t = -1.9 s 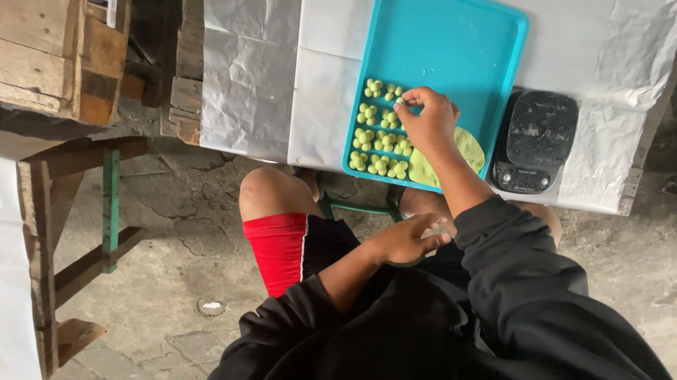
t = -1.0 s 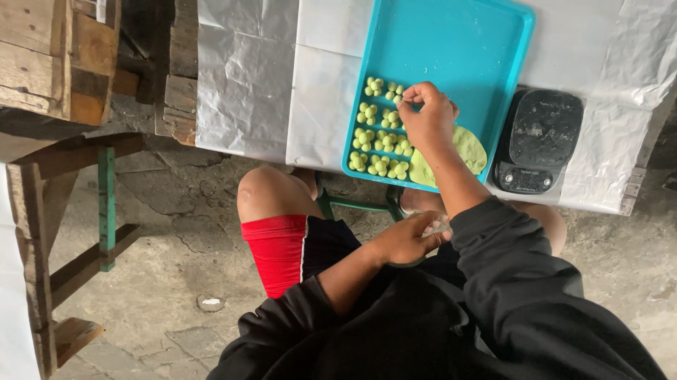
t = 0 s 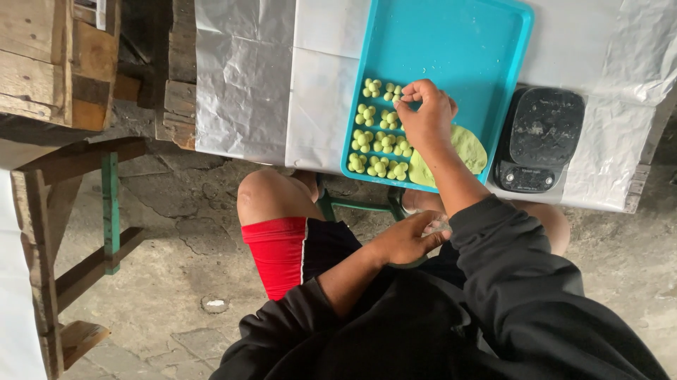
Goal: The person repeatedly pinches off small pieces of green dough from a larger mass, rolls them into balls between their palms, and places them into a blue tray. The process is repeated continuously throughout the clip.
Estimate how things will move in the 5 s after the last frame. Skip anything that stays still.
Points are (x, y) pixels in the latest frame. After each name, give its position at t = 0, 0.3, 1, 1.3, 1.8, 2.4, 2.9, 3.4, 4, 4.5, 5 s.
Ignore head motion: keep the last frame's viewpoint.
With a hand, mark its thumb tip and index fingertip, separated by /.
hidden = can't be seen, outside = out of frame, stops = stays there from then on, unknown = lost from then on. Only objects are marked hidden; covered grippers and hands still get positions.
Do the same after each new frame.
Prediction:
small piece of green dough: hidden hidden hidden hidden (470, 172) (460, 168) (480, 171) (481, 166) stops
left hand: (451, 234)/(446, 218) (448, 231)/(442, 216) (439, 195)/(458, 166) (448, 171)/(475, 145) (457, 166)/(470, 146) (448, 168)/(467, 146) (450, 168)/(466, 144) (467, 173)/(469, 147) (458, 164)/(456, 160) (463, 171)/(459, 156) (462, 164)/(458, 161)
right hand: (397, 106)/(405, 98) (420, 98)/(420, 96) (449, 165)/(462, 153) (453, 163)/(454, 156) (466, 174)/(470, 166) (453, 170)/(461, 161) (480, 177)/(479, 170) (484, 171)/(484, 161) (468, 171)/(477, 158) (477, 166)/(478, 155) (476, 167)/(480, 158)

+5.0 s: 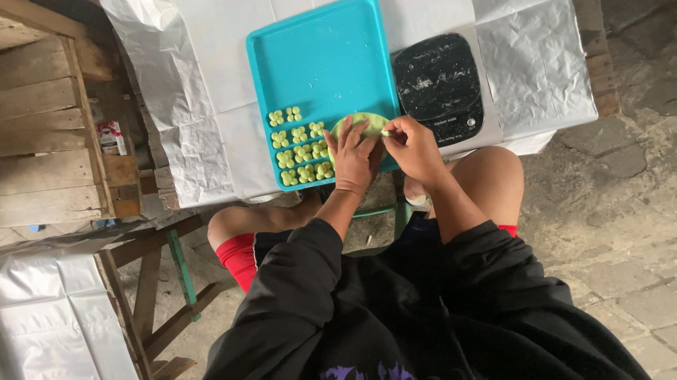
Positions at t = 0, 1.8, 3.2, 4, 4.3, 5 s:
small piece of green dough: (385, 133) (396, 170) (376, 140) (351, 227) stops
right hand: (386, 138)/(385, 129) (394, 176)/(396, 170) (380, 136)/(377, 135) (359, 240)/(353, 228) (354, 233)/(352, 231) (351, 229)/(346, 222)

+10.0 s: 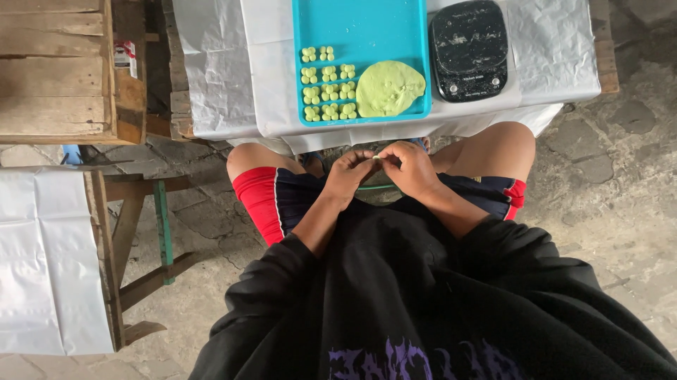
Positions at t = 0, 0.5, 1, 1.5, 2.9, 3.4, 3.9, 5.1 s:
small piece of green dough: (376, 156) (372, 159) (371, 158) (375, 163) (374, 160) (394, 142) (394, 143) (383, 146)
left hand: (374, 158)/(375, 156) (369, 155)/(374, 157) (374, 161)/(372, 150) (373, 161)/(375, 158) (371, 157)/(373, 169) (384, 131)/(381, 131) (387, 98)/(385, 96) (381, 151)/(383, 157)
right hand: (380, 159)/(379, 156) (379, 157)/(375, 157) (381, 164)/(375, 155) (379, 169)/(380, 162) (379, 165)/(375, 155) (396, 150)/(394, 141) (395, 149)/(394, 143) (390, 155)/(381, 139)

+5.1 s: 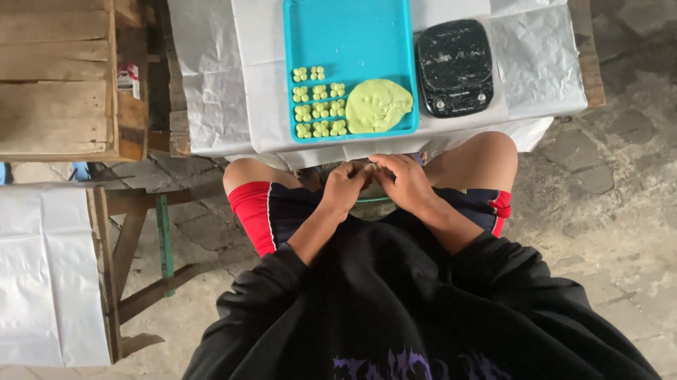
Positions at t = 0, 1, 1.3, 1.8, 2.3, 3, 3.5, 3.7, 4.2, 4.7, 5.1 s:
small piece of green dough: (371, 163) (367, 175) (360, 172) (362, 175) (369, 175) (366, 173) (361, 174) (358, 171) (364, 178) (361, 174) (359, 172)
left hand: (369, 167)/(372, 173) (359, 179)/(362, 176) (357, 175)/(357, 175) (357, 174)/(362, 176) (363, 177)/(362, 167) (358, 173)/(361, 177) (360, 173)/(360, 180) (358, 172)/(363, 177) (360, 176)/(360, 171) (359, 175)/(355, 177) (358, 172)/(360, 180)
right hand: (378, 171)/(369, 156) (368, 176)/(369, 167) (362, 177)/(362, 168) (365, 174)/(363, 168) (370, 175)/(371, 169) (371, 172)/(370, 167) (368, 175)/(365, 169) (364, 179)/(363, 169) (368, 180)/(367, 174) (364, 179)/(362, 172) (367, 179)/(362, 169)

